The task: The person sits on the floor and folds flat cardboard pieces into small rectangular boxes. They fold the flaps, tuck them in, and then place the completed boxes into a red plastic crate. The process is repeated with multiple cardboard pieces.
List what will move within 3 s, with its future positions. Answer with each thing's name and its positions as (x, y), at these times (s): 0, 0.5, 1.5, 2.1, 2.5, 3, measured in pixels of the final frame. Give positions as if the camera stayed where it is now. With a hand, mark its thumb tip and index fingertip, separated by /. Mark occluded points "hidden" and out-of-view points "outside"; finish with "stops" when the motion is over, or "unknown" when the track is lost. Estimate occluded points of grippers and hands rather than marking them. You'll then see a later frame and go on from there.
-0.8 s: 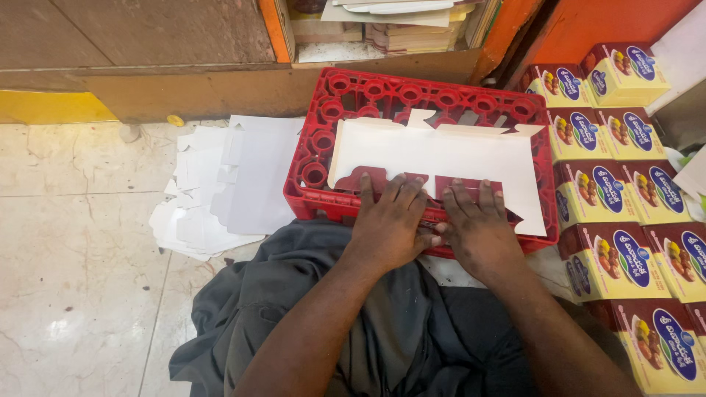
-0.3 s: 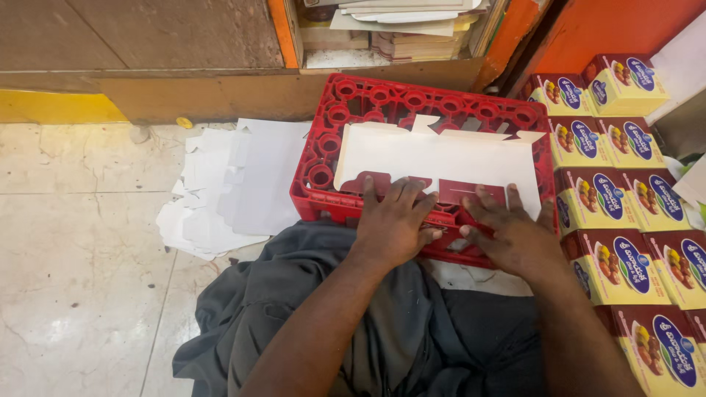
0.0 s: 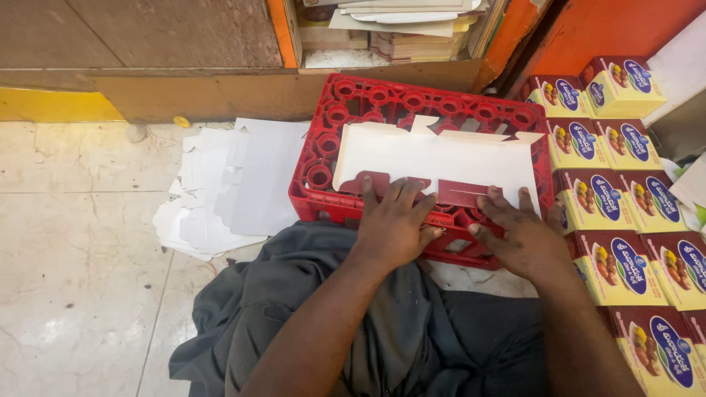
white and maroon cardboard box blank: (438, 170) (399, 164) (398, 163) (393, 154) (405, 154) (396, 190)
left hand: (437, 237)/(431, 195) (443, 242)/(449, 200) (441, 241)/(442, 204) (434, 230)/(429, 195) (443, 230)/(428, 197) (358, 164)/(337, 154)
right hand: (472, 233)/(484, 200) (448, 245)/(472, 195) (472, 226)/(480, 207) (462, 212)/(463, 204) (454, 214)/(467, 214) (396, 280)/(417, 281)

